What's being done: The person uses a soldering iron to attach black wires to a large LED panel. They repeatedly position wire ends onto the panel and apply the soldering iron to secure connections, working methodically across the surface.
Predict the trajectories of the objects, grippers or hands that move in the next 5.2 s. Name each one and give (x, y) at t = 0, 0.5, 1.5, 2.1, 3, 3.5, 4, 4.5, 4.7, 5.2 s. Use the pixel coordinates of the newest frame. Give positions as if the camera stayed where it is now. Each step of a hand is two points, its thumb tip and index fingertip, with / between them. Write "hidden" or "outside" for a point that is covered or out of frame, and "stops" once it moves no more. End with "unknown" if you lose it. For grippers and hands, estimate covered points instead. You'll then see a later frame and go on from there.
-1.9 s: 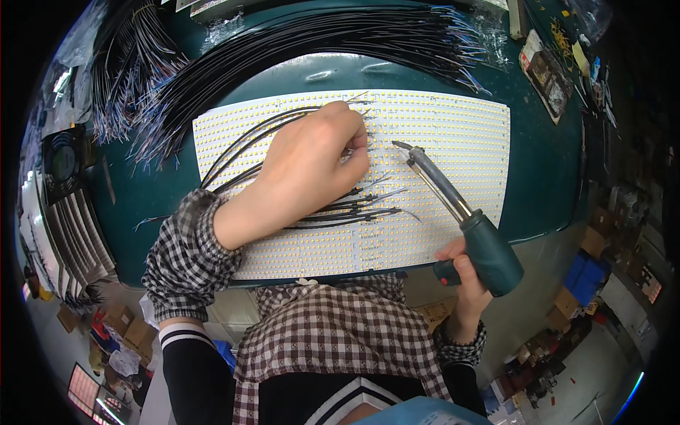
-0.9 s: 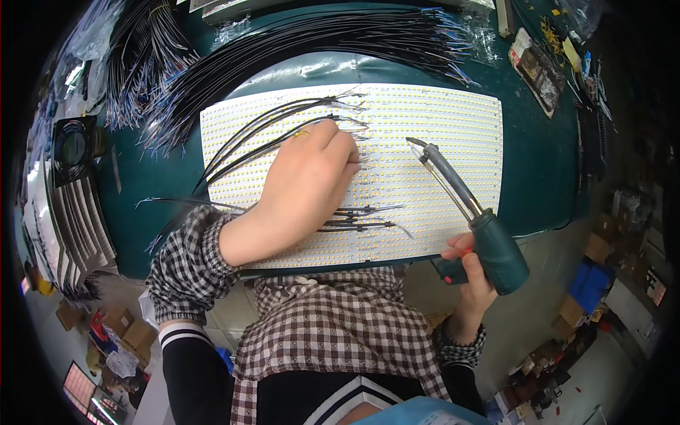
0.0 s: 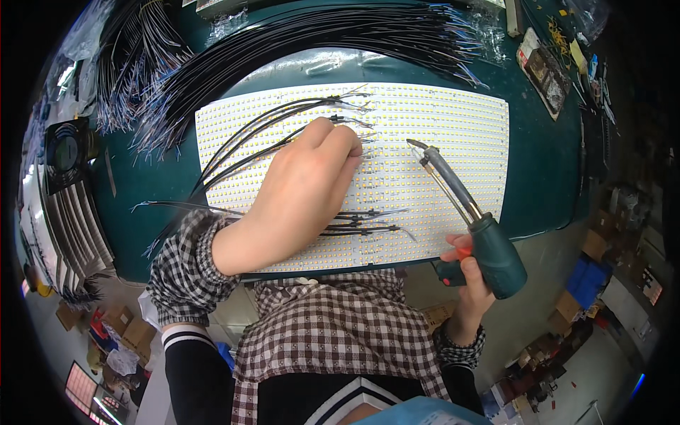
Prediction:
green soldering iron: (481, 225) (480, 227) (464, 231) (463, 231) (458, 230) (467, 230) (471, 230) (465, 231) (464, 231) (460, 229)
right hand: (459, 260)/(466, 236) (457, 261)/(464, 236) (449, 261)/(447, 253) (435, 264)/(453, 238) (431, 265)/(448, 241) (438, 263)/(452, 240) (445, 265)/(456, 235) (440, 264)/(459, 237) (436, 265)/(456, 237) (433, 264)/(451, 238)

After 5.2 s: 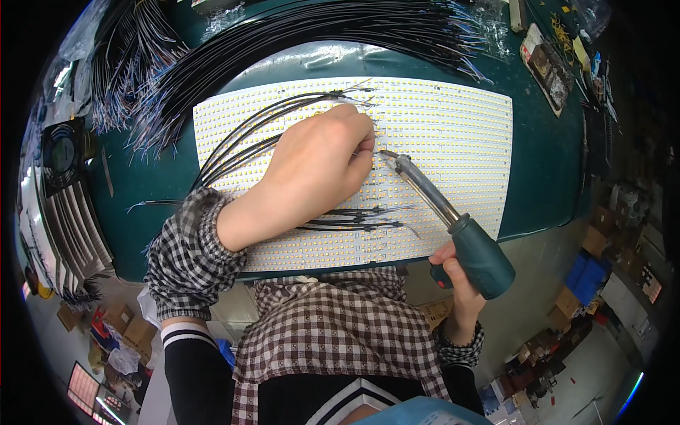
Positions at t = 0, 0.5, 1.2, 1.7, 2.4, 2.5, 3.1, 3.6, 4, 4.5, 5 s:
green soldering iron: (461, 226) (465, 227) (459, 225) (468, 226) (487, 221) (487, 220) (484, 221) (476, 223) (463, 228) stops
left hand: (363, 152)/(361, 144) (362, 152)/(361, 145) (364, 151)/(361, 144) (362, 151)/(360, 146) (335, 187)/(334, 177) (327, 177)/(326, 170) (347, 157)/(344, 150) (355, 163)/(350, 156) stops
right hand: (434, 262)/(452, 234) (437, 261)/(454, 236) (433, 260)/(449, 238) (442, 259)/(448, 247) (470, 256)/(470, 224) (470, 255)/(471, 222) (463, 253)/(465, 231) (452, 254)/(457, 235) (436, 260)/(445, 249) (428, 261)/(447, 234) (431, 261)/(447, 237)

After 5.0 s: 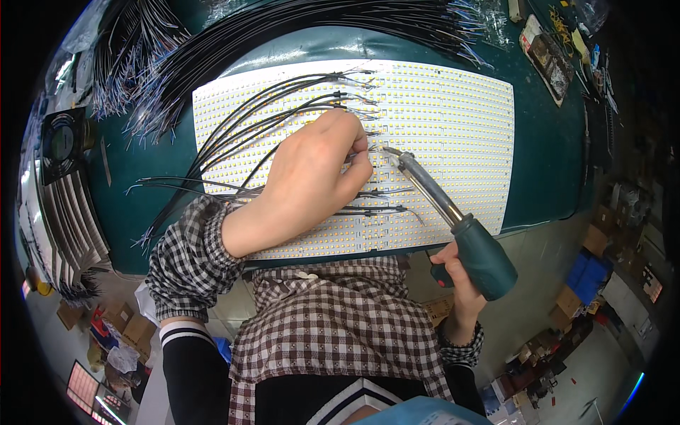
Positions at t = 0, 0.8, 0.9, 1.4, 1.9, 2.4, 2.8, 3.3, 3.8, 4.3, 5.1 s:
green soldering iron: (464, 226) (473, 227) (469, 226) (465, 225) (462, 223) (467, 223) (477, 225) (489, 224) (491, 223) (486, 226) (464, 234)
black wire: hidden hidden hidden hidden hidden hidden hidden (252, 190) (272, 179) (252, 187) (256, 185)
left hand: (359, 156)/(353, 150) (362, 151)/(358, 139) (362, 151)/(357, 139) (364, 152)/(360, 145) (362, 151)/(358, 140) (362, 149)/(358, 138) (359, 174)/(361, 160) (357, 189)/(352, 181) (381, 185)/(382, 175) (352, 161)/(348, 157) (358, 162)/(352, 159)
right hand: (436, 261)/(453, 237) (448, 260)/(459, 236) (452, 259)/(450, 244) (437, 259)/(454, 234) (433, 257)/(452, 232) (438, 258)/(455, 233) (450, 256)/(455, 245) (471, 257)/(474, 224) (473, 258)/(475, 223) (462, 258)/(466, 238) (443, 265)/(450, 247)

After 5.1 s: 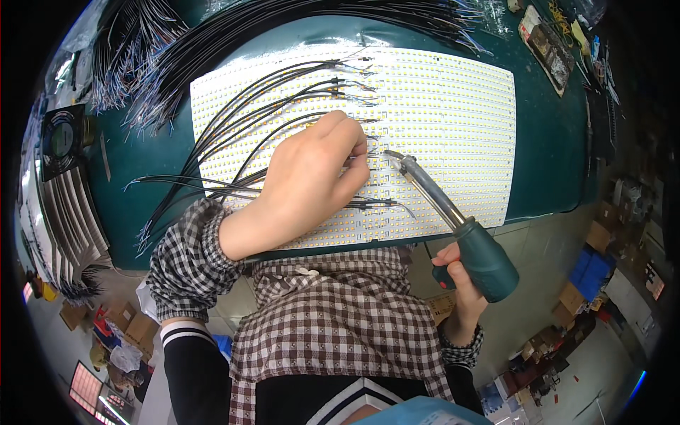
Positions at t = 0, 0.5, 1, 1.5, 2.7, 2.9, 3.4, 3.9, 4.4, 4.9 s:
green soldering iron: (467, 229) (461, 228) (467, 227) (476, 228) (462, 227) (467, 227) (477, 227) (485, 228) (482, 230) (477, 230)
right hand: (446, 262)/(453, 243) (438, 261)/(450, 240) (439, 260)/(459, 232) (452, 259)/(462, 230) (439, 259)/(452, 239) (450, 257)/(449, 250) (457, 261)/(454, 250) (462, 259)/(462, 251) (458, 262)/(461, 245) (452, 262)/(462, 233)

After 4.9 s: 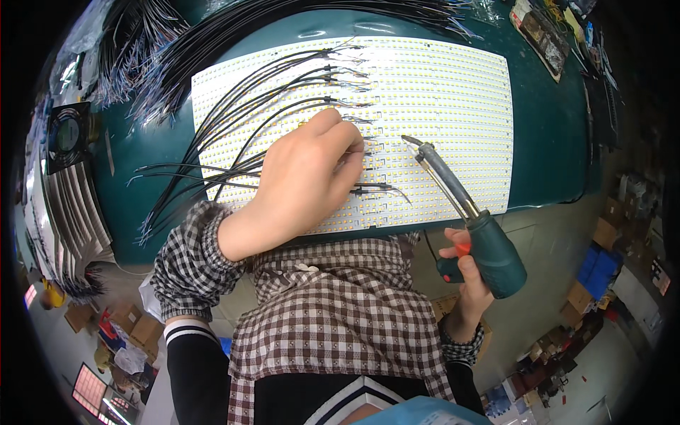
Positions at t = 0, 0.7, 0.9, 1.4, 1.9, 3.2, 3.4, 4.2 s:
green soldering iron: (479, 223) (467, 229) (467, 227) (462, 226) (459, 225) (479, 220) (475, 224) (461, 224)
right hand: (454, 257)/(464, 227) (452, 260)/(449, 247) (451, 258)/(449, 248) (446, 256)/(446, 247) (431, 259)/(453, 228) (454, 255)/(463, 225) (459, 255)/(457, 230) (446, 255)/(444, 245)

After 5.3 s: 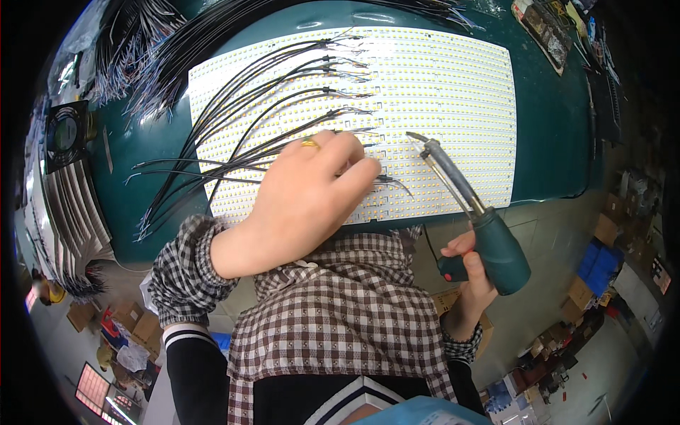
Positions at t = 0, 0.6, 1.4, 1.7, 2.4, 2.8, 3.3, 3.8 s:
green soldering iron: (486, 221) (490, 223) (484, 224) (480, 226) (466, 230) stops
black wire: (250, 181) (241, 168) (250, 181) (254, 174) (255, 168) (256, 166) (257, 164) hidden
left hand: (365, 184)/(357, 171) (328, 167)/(326, 159) (347, 157)/(344, 149) (358, 162)/(352, 155) (359, 157)/(353, 154) stops
right hand: (467, 254)/(461, 237) (473, 256)/(473, 223) (462, 258)/(464, 236) (459, 258)/(463, 230) (447, 259)/(447, 245) (443, 260)/(448, 246) stops

